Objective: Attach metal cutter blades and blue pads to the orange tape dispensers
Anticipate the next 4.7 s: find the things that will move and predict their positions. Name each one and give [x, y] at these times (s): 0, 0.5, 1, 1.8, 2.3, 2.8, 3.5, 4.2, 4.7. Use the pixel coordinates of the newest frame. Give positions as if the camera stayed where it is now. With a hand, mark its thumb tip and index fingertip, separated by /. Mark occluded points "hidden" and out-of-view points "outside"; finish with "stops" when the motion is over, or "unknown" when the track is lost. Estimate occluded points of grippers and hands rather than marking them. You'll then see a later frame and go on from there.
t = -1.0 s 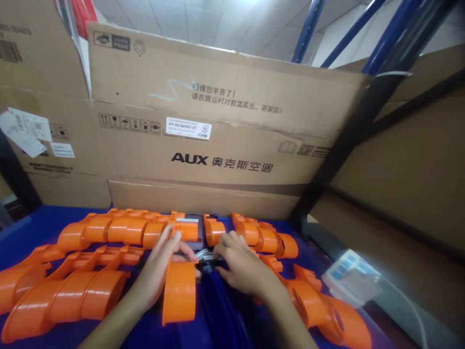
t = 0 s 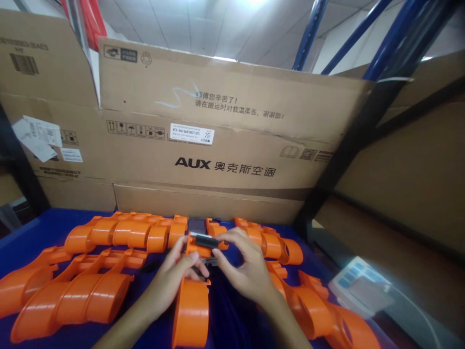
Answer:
black curved plate: [206, 242] [202, 244] [196, 244] stops
small blue side pad: hidden hidden hidden hidden [225, 245] [215, 251] [209, 255] [208, 258] [205, 256]
right hand: [218, 247]/[216, 241] [213, 249]/[209, 243] [231, 250]/[229, 250] [232, 262]/[231, 262] [224, 244]/[224, 245] [213, 248]/[219, 254] [209, 255]/[218, 267] [203, 261]/[213, 269] [202, 260]/[211, 269]

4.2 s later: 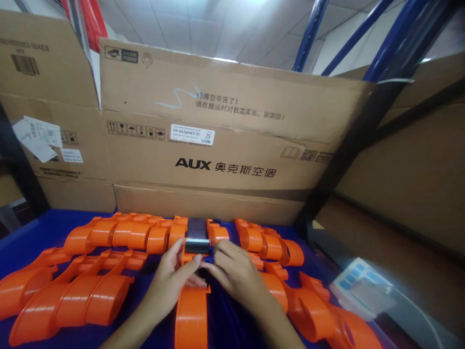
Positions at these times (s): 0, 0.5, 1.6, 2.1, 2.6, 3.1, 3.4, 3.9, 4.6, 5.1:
orange tape dispenser: [192, 297] [188, 295] [191, 295] [185, 282] [192, 289] [199, 297] [198, 294] [216, 285] [209, 270] [205, 271]
small blue side pad: [209, 259] [205, 257] [198, 257] [179, 239] [185, 247] [192, 256] [188, 254] [197, 265] [188, 251] [184, 255]
left hand: [202, 253]/[195, 239] [202, 252]/[196, 239] [203, 258]/[205, 242] [181, 238]/[191, 230] unknown
right hand: [204, 262]/[214, 270] [203, 261]/[211, 270] [205, 251]/[210, 250] [218, 278]/[214, 274] [225, 263]/[224, 268] [218, 248]/[212, 231] [215, 249]/[207, 228] [218, 245]/[213, 231] [213, 255]/[209, 236] [211, 263]/[209, 235]

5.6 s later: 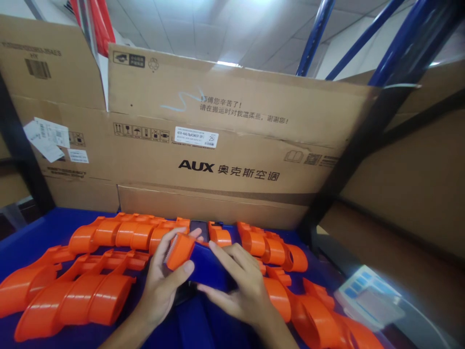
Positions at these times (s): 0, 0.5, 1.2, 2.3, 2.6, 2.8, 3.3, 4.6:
orange tape dispenser: [187, 252] [191, 250] [206, 292] [247, 230] [243, 236] [242, 238] [240, 241] [240, 241]
orange tape dispenser: [276, 292] [276, 292] [276, 292] [276, 292] [276, 292] [276, 292] [276, 292] [290, 284]
large blue pad: [209, 269] [204, 271] [213, 288] hidden hidden hidden hidden hidden
left hand: [189, 259]/[179, 229] [190, 260]/[175, 240] [200, 298]/[198, 252] [173, 233]/[182, 229] [174, 233]/[184, 236] [173, 233]/[185, 237] [177, 237]/[187, 241] [183, 243]/[190, 244]
right hand: [204, 283]/[212, 240] [203, 282]/[207, 250] [232, 282]/[206, 257] [249, 228]/[257, 219] [243, 232]/[249, 225] [242, 235]/[247, 228] [261, 268]/[263, 257] [275, 265]/[272, 262]

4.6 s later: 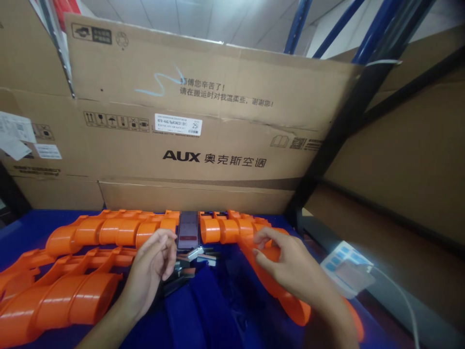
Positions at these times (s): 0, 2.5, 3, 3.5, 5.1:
orange tape dispenser: [267, 267] hidden hidden [162, 272] [171, 285]
silver cutter blade: hidden hidden hidden [212, 255] [206, 229]
right hand: [260, 248]/[257, 246] [218, 264]/[214, 262] [218, 261]/[216, 263] [218, 248]/[212, 246] [216, 229]/[215, 223]

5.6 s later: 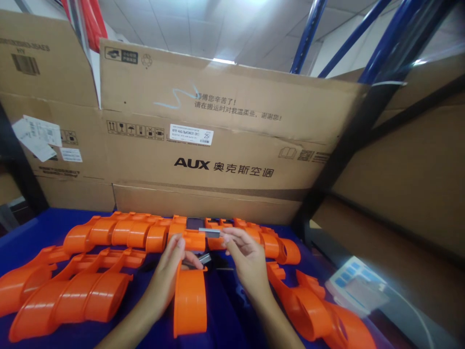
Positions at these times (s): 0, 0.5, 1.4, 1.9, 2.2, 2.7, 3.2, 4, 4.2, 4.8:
orange tape dispenser: [190, 281] [192, 281] [176, 277] [174, 277] [175, 279] [179, 283] [179, 283] [180, 283] [184, 285] [202, 296]
silver cutter blade: [210, 233] [207, 231] [190, 226] [188, 227] [191, 227] [194, 229] [195, 231] [196, 231] [197, 233] [201, 240]
black curved plate: hidden hidden hidden hidden hidden hidden hidden [218, 261] [224, 246] [209, 245]
left hand: [184, 237]/[194, 251] [186, 237]/[195, 255] [176, 235]/[187, 261] [174, 234]/[182, 259] [177, 235]/[185, 262] [181, 236]/[190, 264] [181, 234]/[190, 265] [181, 238]/[189, 264] [184, 238]/[190, 262] [201, 256]/[201, 245]
right hand: [224, 235]/[223, 229] [220, 242]/[216, 232] [217, 246]/[211, 245] [224, 259]/[220, 260] [219, 265]/[211, 263] [218, 270]/[207, 270] [227, 258]/[222, 259] [227, 264]/[225, 263] [227, 251]/[227, 250] [218, 250]/[212, 240]

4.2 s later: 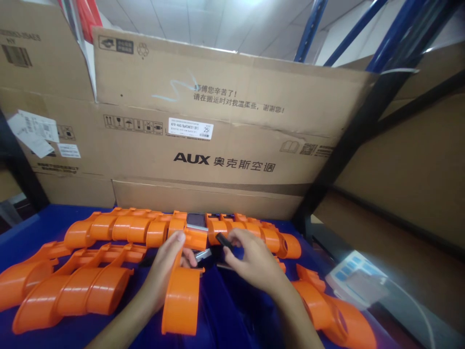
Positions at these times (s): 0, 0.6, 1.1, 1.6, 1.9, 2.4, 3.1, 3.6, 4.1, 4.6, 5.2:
orange tape dispenser: [184, 279] [202, 290] [202, 292] [185, 282] [188, 286] [188, 285] [188, 285] [189, 285] [191, 288] [191, 291] [191, 287]
silver cutter blade: [197, 228] [201, 235] [201, 236] [192, 229] [194, 231] [194, 230] [194, 230] [195, 230] [195, 232] [196, 236] [194, 232]
black curved plate: [224, 241] [209, 240] [205, 243] [191, 235] [194, 237] stops
small blue side pad: hidden hidden hidden hidden hidden hidden [227, 257] [225, 256] [215, 247] [220, 238] [211, 242]
left hand: [183, 233]/[190, 257] [201, 251]/[201, 240] [203, 257]/[199, 238] [190, 241]/[187, 240] [193, 245]/[192, 239] [193, 243]/[191, 242] [192, 243]/[190, 236] [192, 244]/[189, 233] [196, 246]/[194, 239] [198, 247]/[197, 241] [196, 244]/[194, 237]
right hand: [227, 246]/[227, 245] [217, 245]/[212, 235] [212, 248]/[206, 241] [216, 245]/[214, 249] [212, 248]/[206, 244] [222, 247]/[218, 251] [234, 251]/[239, 255] [234, 253]/[237, 256] [219, 246]/[216, 225] [215, 238]/[213, 238] [212, 244]/[213, 248]

